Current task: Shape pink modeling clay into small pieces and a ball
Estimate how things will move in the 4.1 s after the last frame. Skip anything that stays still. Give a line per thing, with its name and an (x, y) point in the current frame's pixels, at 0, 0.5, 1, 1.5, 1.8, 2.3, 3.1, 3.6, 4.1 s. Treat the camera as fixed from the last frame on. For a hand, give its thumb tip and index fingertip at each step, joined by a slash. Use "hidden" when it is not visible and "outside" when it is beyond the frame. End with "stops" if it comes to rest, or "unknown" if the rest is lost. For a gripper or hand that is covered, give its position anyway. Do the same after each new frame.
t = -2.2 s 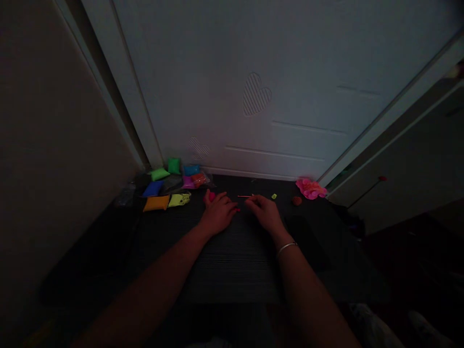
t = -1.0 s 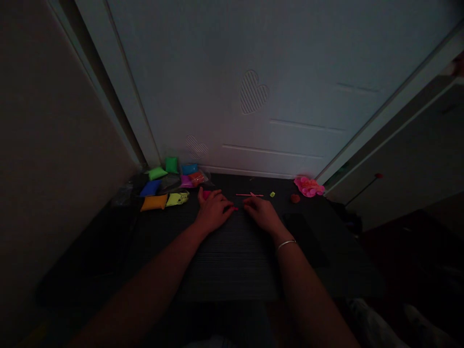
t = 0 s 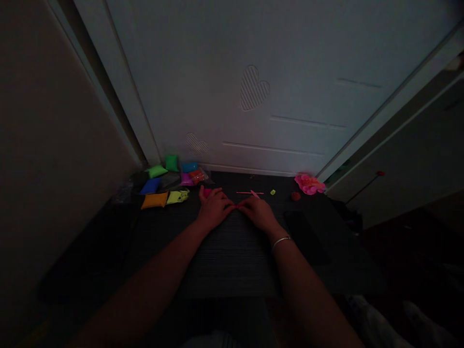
left hand: (235, 207)/(234, 206) (234, 208)/(234, 206) (230, 201)/(232, 201) (225, 205)/(233, 201) (225, 207)/(234, 202) (222, 204)/(232, 199) (225, 208)/(235, 205) (217, 197)/(226, 186) (213, 192)/(217, 183)
right hand: (240, 208)/(237, 208) (241, 205)/(238, 206) (243, 201)/(240, 203) (241, 207)/(236, 202) (241, 209)/(236, 205) (244, 204)/(239, 201) (239, 207)/(237, 205) (244, 206)/(235, 198) (242, 208)/(232, 202)

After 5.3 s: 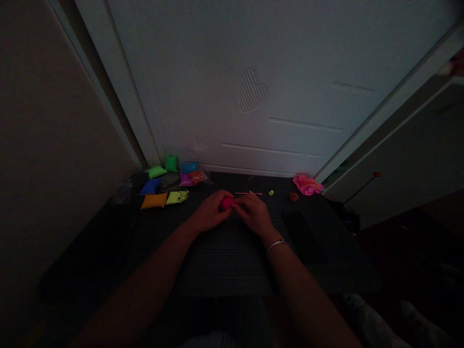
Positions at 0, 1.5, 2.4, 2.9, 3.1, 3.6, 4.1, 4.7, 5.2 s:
pink clay ball: (227, 203) (207, 194) hidden hidden hidden hidden (201, 198) stops
left hand: (230, 210)/(233, 200) (215, 194)/(215, 192) (215, 194)/(220, 186) (232, 202)/(234, 201) (229, 198)/(229, 200) (234, 205)/(238, 205) (231, 208)/(235, 204) (233, 206)/(235, 204) (228, 198)/(233, 198)
right hand: (234, 206)/(231, 205) (247, 193)/(245, 192) (245, 204)/(243, 204) (235, 203)/(233, 200) (232, 207)/(229, 197) (235, 205)/(232, 202) (232, 211)/(225, 201) (234, 209)/(226, 200) (246, 197)/(243, 201)

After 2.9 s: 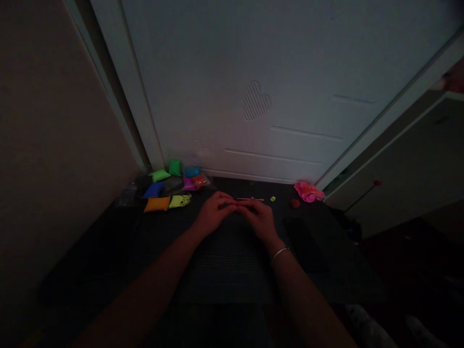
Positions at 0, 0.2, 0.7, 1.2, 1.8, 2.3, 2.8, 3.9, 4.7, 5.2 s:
right hand: (239, 209)/(237, 205) (236, 212)/(233, 202) (239, 210)/(237, 207) (236, 216)/(230, 206) (238, 214)/(231, 205) (250, 203)/(247, 206) (257, 196)/(256, 194) (251, 203)/(248, 203) (249, 208)/(247, 207) (248, 210)/(248, 209)

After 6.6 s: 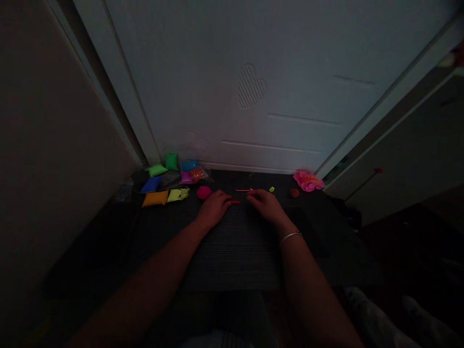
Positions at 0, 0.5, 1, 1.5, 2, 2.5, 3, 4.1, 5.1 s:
right hand: (249, 198)/(246, 197) (248, 201)/(244, 199) (247, 201)/(243, 199) (245, 204)/(241, 202) (244, 205)/(239, 197) (244, 206)/(239, 196) (241, 205)/(241, 203) (242, 206)/(243, 206) (242, 207)/(244, 207)

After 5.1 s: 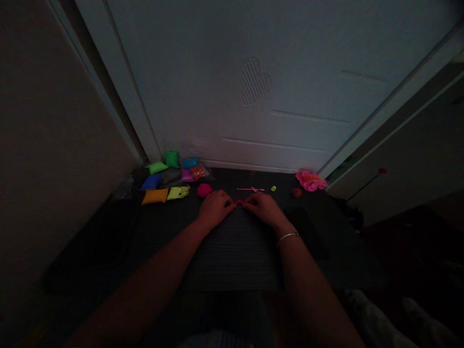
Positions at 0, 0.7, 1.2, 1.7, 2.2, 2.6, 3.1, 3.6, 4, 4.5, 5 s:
pink clay ball: (204, 190) (204, 190) (204, 190) (212, 189) (232, 195) (229, 200) (222, 203) (221, 209) (221, 210) (227, 207) (222, 201)
left hand: (236, 206)/(232, 205) (237, 206)/(239, 203) (237, 202)/(238, 199) (215, 193)/(219, 183) (235, 202)/(237, 189) (237, 205)/(235, 198) (233, 205)/(232, 206) (231, 211)/(230, 212) (231, 210)/(229, 213) (235, 203)/(239, 197) (233, 195)/(229, 198)
right hand: (243, 206)/(245, 206) (246, 206)/(245, 206) (243, 205)/(245, 206) (244, 197)/(243, 197) (237, 203)/(235, 193) (236, 205)/(234, 204) (232, 211)/(226, 199) (232, 213)/(228, 211) (231, 212)/(229, 211) (242, 196)/(237, 192) (239, 199)/(234, 195)

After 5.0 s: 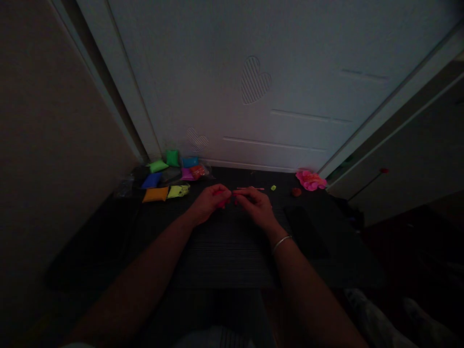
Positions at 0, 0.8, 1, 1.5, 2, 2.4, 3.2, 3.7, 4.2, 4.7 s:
pink clay ball: (221, 200) (218, 192) (214, 192) (218, 191) hidden hidden (219, 187) stops
small pink clay piece: (234, 193) (247, 184) (253, 180) (251, 183) (241, 194) (232, 192) (232, 195) (233, 197) (234, 197) hidden
left hand: (232, 194)/(229, 197) (227, 197)/(223, 184) (223, 198)/(216, 187) (224, 193)/(224, 180) (235, 199)/(241, 189) (234, 193)/(236, 192) (236, 196)/(238, 198) (236, 197)/(238, 199) (234, 196)/(237, 199) (236, 200)/(237, 199)
right hand: (238, 198)/(233, 194) (251, 188)/(248, 183) (253, 187)/(254, 180) (254, 187)/(254, 182) (242, 194)/(243, 196) (243, 192)/(238, 189) (237, 202)/(230, 191) stops

